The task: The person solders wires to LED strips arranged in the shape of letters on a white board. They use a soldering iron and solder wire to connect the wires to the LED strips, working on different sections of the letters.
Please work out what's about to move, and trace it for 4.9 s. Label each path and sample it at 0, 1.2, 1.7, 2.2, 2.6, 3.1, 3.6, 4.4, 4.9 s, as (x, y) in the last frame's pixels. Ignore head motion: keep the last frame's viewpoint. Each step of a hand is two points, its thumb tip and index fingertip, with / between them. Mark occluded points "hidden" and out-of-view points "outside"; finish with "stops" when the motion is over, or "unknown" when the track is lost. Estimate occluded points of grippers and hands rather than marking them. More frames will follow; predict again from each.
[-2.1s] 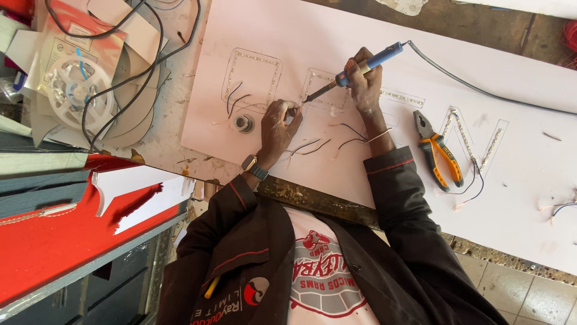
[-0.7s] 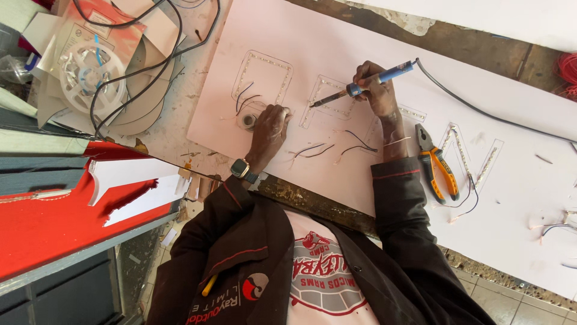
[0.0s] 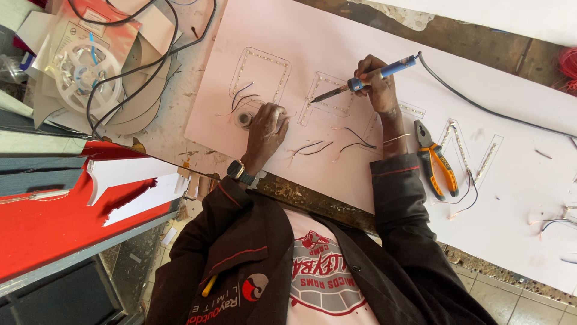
blue soldering iron: (363, 81) (368, 66) (362, 71) (359, 73) stops
short blue wire: (307, 146) (293, 112) stops
left hand: (288, 118)/(284, 114) (303, 112)/(297, 112) (306, 113)/(301, 113) stops
right hand: (361, 77)/(362, 77) (380, 51)/(373, 61) (367, 58)/(365, 68) (361, 63)/(361, 69) (358, 67)/(359, 71) stops

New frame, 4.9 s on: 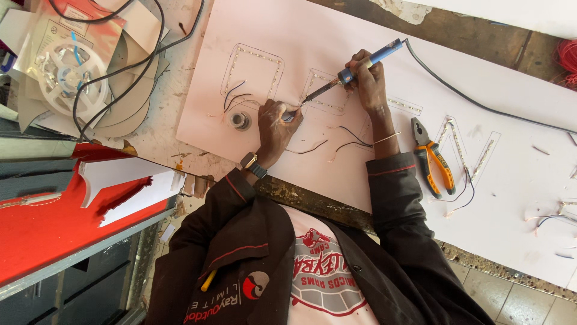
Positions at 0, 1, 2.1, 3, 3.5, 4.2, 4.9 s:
blue soldering iron: (352, 72) (352, 73) (357, 70) (362, 67) (365, 67) stops
right hand: (353, 64)/(354, 69) (352, 65)/(354, 70) (358, 62)/(360, 67) (364, 56)/(359, 59) (367, 55)/(363, 58) (371, 55)/(372, 60) (371, 53)/(371, 59)

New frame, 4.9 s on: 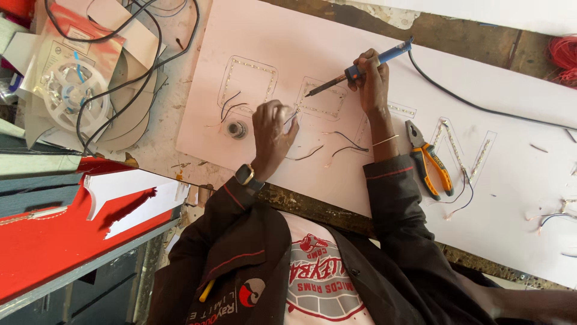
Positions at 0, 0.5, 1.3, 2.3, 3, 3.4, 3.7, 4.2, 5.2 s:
blue soldering iron: (358, 70) (357, 73) (353, 82) (337, 74) (345, 70) (342, 72) (341, 70) stops
short black wire: (307, 156) (312, 153) (290, 127) (293, 123) stops
left hand: (296, 118)/(289, 111) (313, 151)/(309, 152) (295, 125)/(291, 126) (296, 123)/(290, 127) (296, 120)/(289, 127) (299, 120)/(292, 128) (301, 119)/(293, 126) (296, 119)/(286, 124) (296, 121)/(292, 123)
right hand: (362, 58)/(362, 65) (360, 61)/(363, 69) (354, 67)/(353, 80) (334, 63)/(337, 71) (345, 56)/(351, 68) (342, 56)/(345, 67) (341, 56)/(342, 65) (341, 53)/(344, 68) (337, 52)/(336, 63)

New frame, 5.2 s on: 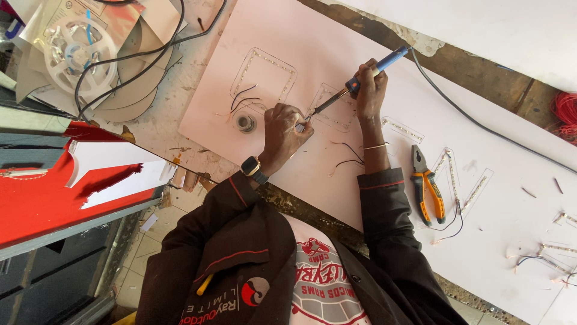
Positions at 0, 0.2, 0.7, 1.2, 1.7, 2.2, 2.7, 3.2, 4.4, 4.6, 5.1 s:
blue soldering iron: (358, 82) (358, 82) (358, 81) (359, 82) (359, 81) (358, 82) (358, 82) (358, 85) (358, 84) (361, 83) (372, 78)
right hand: (361, 65)/(357, 75) (360, 65)/(356, 75) (362, 67)/(362, 77) (363, 67)/(363, 76) (363, 67)/(362, 77) (362, 66)/(363, 77) (362, 66)/(363, 77) (359, 68)/(361, 83) (361, 68)/(364, 80) (363, 69)/(367, 79) (377, 64)/(378, 76)

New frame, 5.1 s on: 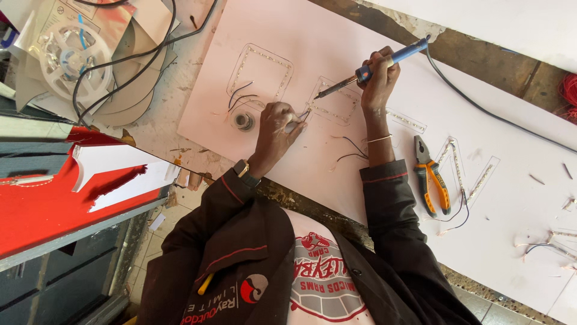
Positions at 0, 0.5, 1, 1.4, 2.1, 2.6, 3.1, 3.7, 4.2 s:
blue soldering iron: (371, 70) (359, 74) (356, 75) (357, 74) (357, 76) (366, 72) (371, 67) (368, 80) (362, 71)
small spool of solder wire: (243, 121) (243, 121) (243, 121) (243, 121) (243, 121) (243, 121) (243, 121) (236, 122) (198, 128)
left hand: (307, 124)/(297, 122) (308, 120)/(300, 117) (305, 119)/(298, 120) (308, 117)/(300, 118) (306, 115)/(300, 117) (306, 117)/(300, 117) (304, 147)/(285, 117) (243, 139)/(235, 109) (207, 139)/(200, 119)
right hand: (376, 54)/(377, 67) (361, 59)/(362, 68) (359, 58)/(360, 69) (358, 58)/(360, 69) (356, 62)/(362, 73) (368, 56)/(368, 67) (375, 54)/(375, 63) (377, 60)/(373, 70) (377, 52)/(371, 63)

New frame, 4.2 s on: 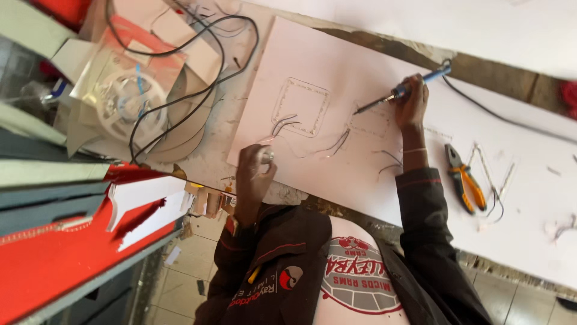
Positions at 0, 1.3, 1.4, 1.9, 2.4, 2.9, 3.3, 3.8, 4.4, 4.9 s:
blue soldering iron: (401, 91) (400, 96) (400, 97) (400, 101) (402, 99) (401, 100) (365, 116) (340, 128) (348, 130) (336, 131)
small spool of solder wire: (267, 156) (241, 146) stops
short blue wire: (280, 120) (280, 120) (284, 119) (287, 116) (289, 121) (288, 125) (290, 126) hidden hidden hidden
short black wire: (286, 125) (286, 125) (286, 125) (292, 130) (287, 138) (281, 149) stops
left hand: (272, 165)/(270, 148) (278, 136)/(282, 133) (280, 135)/(283, 133) (283, 121)/(288, 115) (277, 130)/(274, 121) (290, 154)/(287, 136) (298, 148)/(285, 127) (274, 140)/(276, 138) (265, 131)/(271, 123) (274, 122)/(275, 119)
right hand: (414, 74)/(409, 84) (413, 89)/(403, 91) (415, 91)/(404, 93) (417, 94)/(407, 96) (419, 95)/(410, 97) (422, 94)/(409, 99) (391, 118)/(378, 105) (353, 132)/(347, 123) (361, 128)/(356, 127) (343, 123)/(343, 129)

